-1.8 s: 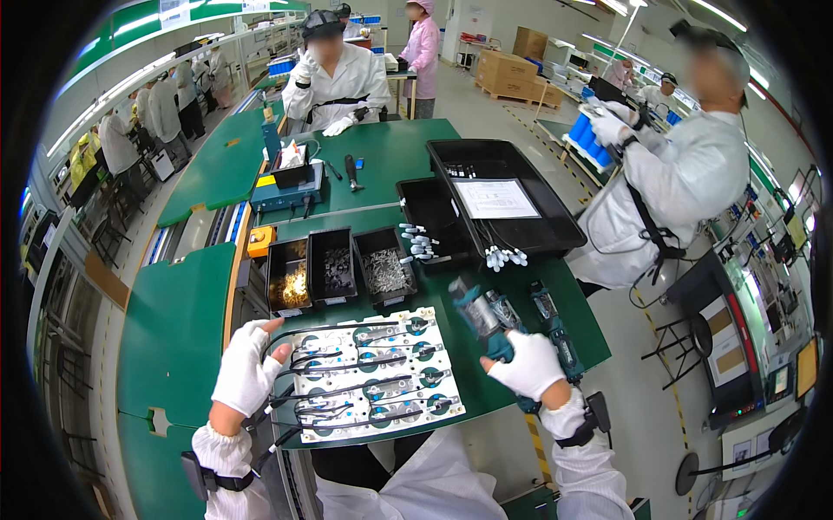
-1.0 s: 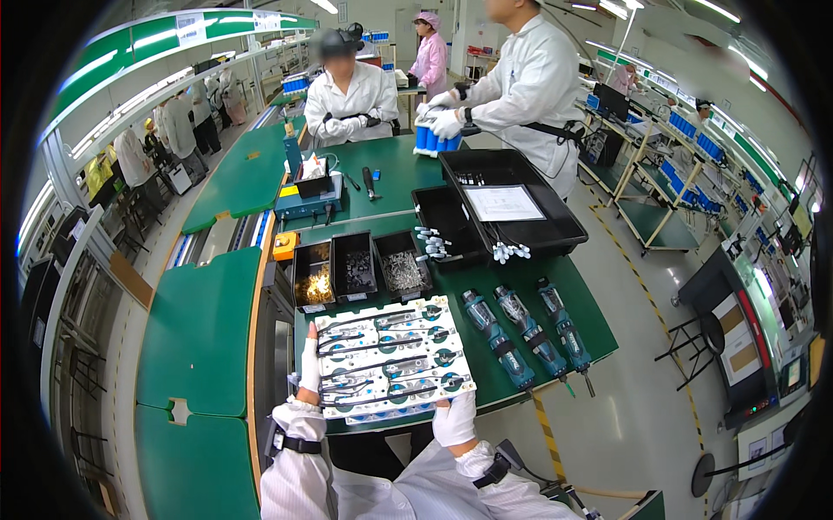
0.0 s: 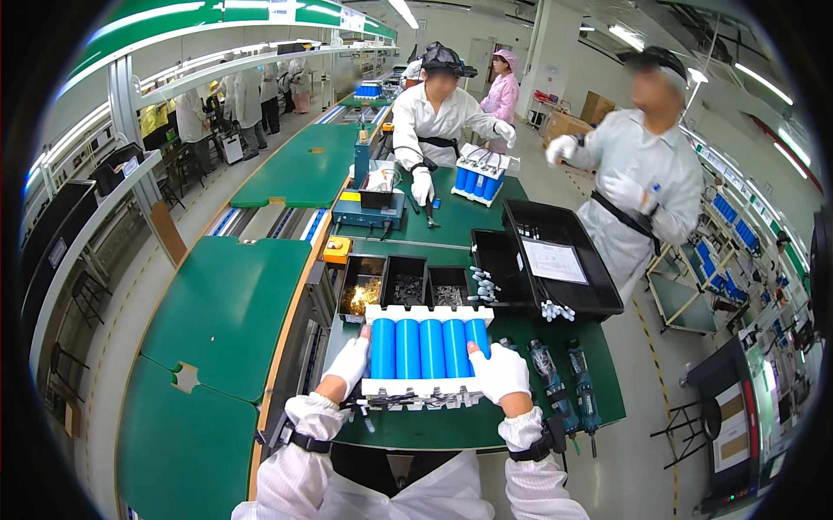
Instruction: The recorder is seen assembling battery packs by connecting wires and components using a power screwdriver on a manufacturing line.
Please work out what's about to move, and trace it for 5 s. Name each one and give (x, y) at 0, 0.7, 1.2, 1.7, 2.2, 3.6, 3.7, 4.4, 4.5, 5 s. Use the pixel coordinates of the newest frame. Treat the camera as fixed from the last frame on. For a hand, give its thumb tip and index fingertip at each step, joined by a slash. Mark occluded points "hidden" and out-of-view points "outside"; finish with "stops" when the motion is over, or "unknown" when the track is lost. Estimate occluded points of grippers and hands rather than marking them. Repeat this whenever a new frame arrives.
battery pack with blue cells, white holders and black wires: (427, 354) (439, 370) (448, 380) (450, 397) (449, 395) (398, 394) (398, 394) (376, 386) (374, 385) (364, 382)
teal and black power screwdriver: (583, 386) (583, 386) (583, 386) (591, 381) (614, 399) (358, 265) (373, 276) (373, 318) (370, 328) (361, 354)
left hand: (366, 330)/(378, 343) (378, 382)/(375, 390) (391, 375)/(394, 386) (367, 397)/(360, 419) (332, 399)/(331, 405) (314, 430)/(304, 402) (338, 440)/(330, 414) (363, 420)/(369, 403) (370, 419)/(374, 403) (384, 421)/(383, 407)
right hand: (473, 344)/(489, 363) (497, 392)/(498, 400) (501, 373)/(502, 376) (587, 396)/(606, 387) (628, 393)/(614, 398) (428, 287)/(398, 261) (454, 293)/(408, 260) (457, 343)/(406, 300) (455, 354)/(403, 314) (428, 404)/(384, 372)

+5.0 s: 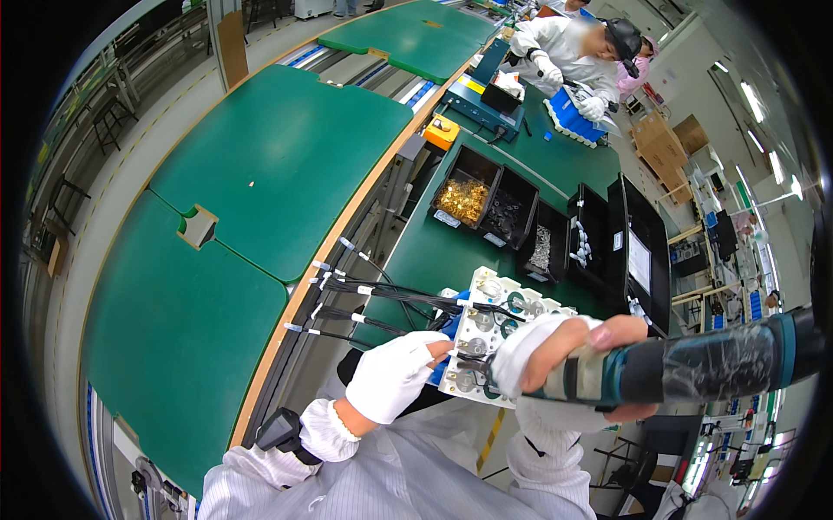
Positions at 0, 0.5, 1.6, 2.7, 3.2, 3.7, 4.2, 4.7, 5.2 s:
battery pack with blue cells, white holders and black wires: (492, 335) (501, 342) (540, 345) (625, 359) (620, 361) (623, 361) (633, 367) (622, 366) (589, 364)
teal and black power screwdriver: (657, 369) (658, 425) (609, 361) (624, 376) stops
left hand: (442, 361)/(449, 344) (414, 379)/(425, 361) (395, 367)/(407, 352) (436, 330)/(435, 330) (440, 312)/(433, 316) (449, 315)/(439, 315) (456, 323)/(453, 324) (450, 309)/(441, 306) (440, 296)/(440, 286)
right hand: (603, 407)/(569, 352) (635, 467)/(600, 375) (605, 364)/(615, 362) (469, 363)/(479, 347) (471, 378)/(483, 364) (480, 380)/(485, 369) (463, 389)/(474, 383) (443, 388)/(449, 382) (507, 332)/(508, 325)

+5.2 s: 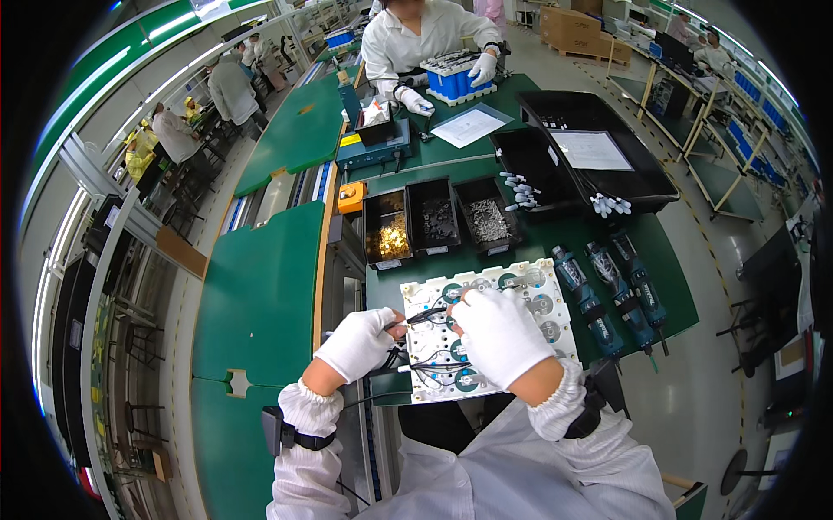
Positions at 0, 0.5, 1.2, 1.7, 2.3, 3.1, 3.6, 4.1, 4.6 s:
left hand: (400, 332)/(398, 324) (391, 314)/(393, 308) (413, 312)/(416, 307) (406, 326)/(412, 311) (402, 311)/(398, 311) (404, 306)/(409, 312) (385, 280)/(388, 286) (385, 237)/(383, 235) (398, 251)/(396, 246)
right hand: (464, 327)/(464, 320) (450, 305)/(451, 294) (438, 287)/(440, 285) (437, 296)/(440, 298) (450, 305)/(456, 299) (437, 325)/(442, 321) (420, 395)/(432, 386) (416, 393)/(410, 384) (429, 392)/(421, 383)

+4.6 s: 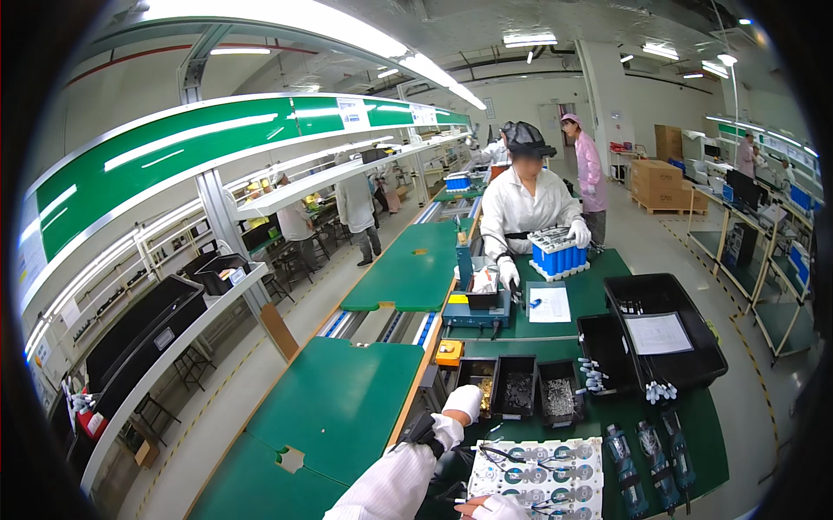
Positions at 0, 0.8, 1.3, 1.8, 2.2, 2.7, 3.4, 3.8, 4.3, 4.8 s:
left hand: (475, 405)/(474, 401) (477, 404)/(474, 400) (476, 400)/(473, 397) (473, 404)/(471, 402) (472, 401)/(472, 398) (472, 451)/(474, 450) (490, 507)/(494, 503) (486, 510)/(487, 502) (490, 511)/(494, 508) (483, 510)/(486, 507)
right hand: (471, 519)/(466, 512) (467, 517)/(467, 513) (472, 519)/(467, 516) outside/(464, 513) (473, 517)/(472, 509) (501, 500)/(504, 491) (503, 506)/(502, 501) (505, 511)/(497, 501) (505, 515)/(496, 508) (501, 516)/(489, 510)

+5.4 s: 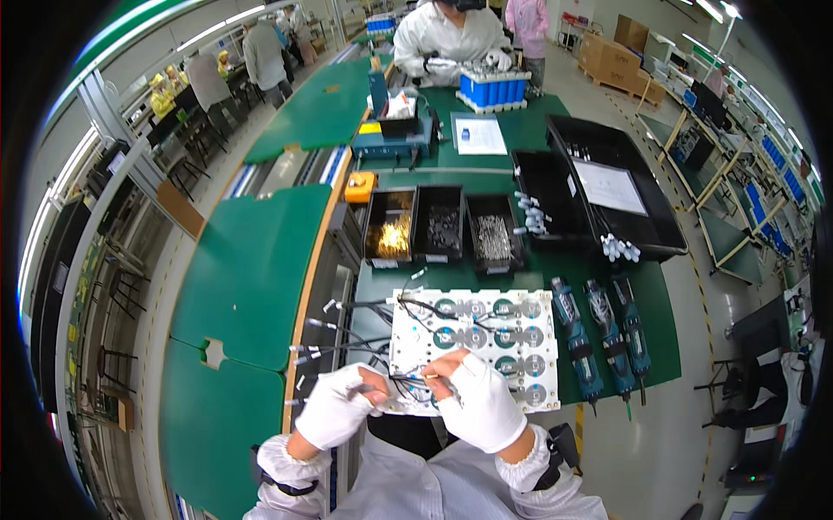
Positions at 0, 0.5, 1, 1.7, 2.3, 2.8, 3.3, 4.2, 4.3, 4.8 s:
battery pack with blue cells, white holders and black wires: (472, 351) (474, 356) (471, 354) (469, 350) (488, 346) (474, 352) (476, 355) (483, 356) (477, 354) (478, 350)
left hand: (384, 394)/(383, 394) (382, 413)/(400, 408) (392, 410)/(400, 406) (372, 390)/(372, 390) (377, 396)/(384, 380) (381, 387)/(385, 376) (381, 382)/(389, 372) (394, 372)/(392, 366) (394, 370)/(391, 362) (390, 359)/(393, 352)
right hand: (431, 384)/(431, 374) (435, 422)/(433, 411) (421, 404)/(416, 397) (396, 399)/(387, 390) (428, 384)/(430, 377) (406, 400)/(407, 397) (406, 384)/(418, 382) (415, 380)/(420, 374) (405, 370)/(408, 363) (406, 364)/(411, 358)

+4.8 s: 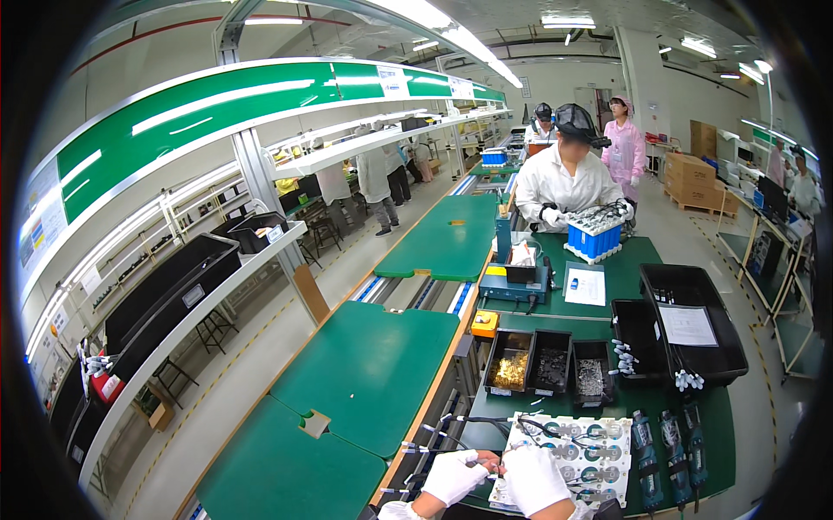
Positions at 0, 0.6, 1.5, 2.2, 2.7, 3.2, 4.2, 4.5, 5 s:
left hand: (493, 461)/(495, 457) (496, 458)/(494, 454) (488, 462)/(492, 463) (476, 448)/(477, 445) (498, 469)/(499, 459) (502, 474)/(503, 468) (489, 473)/(490, 471) (486, 478)/(490, 476) (486, 470)/(487, 467)

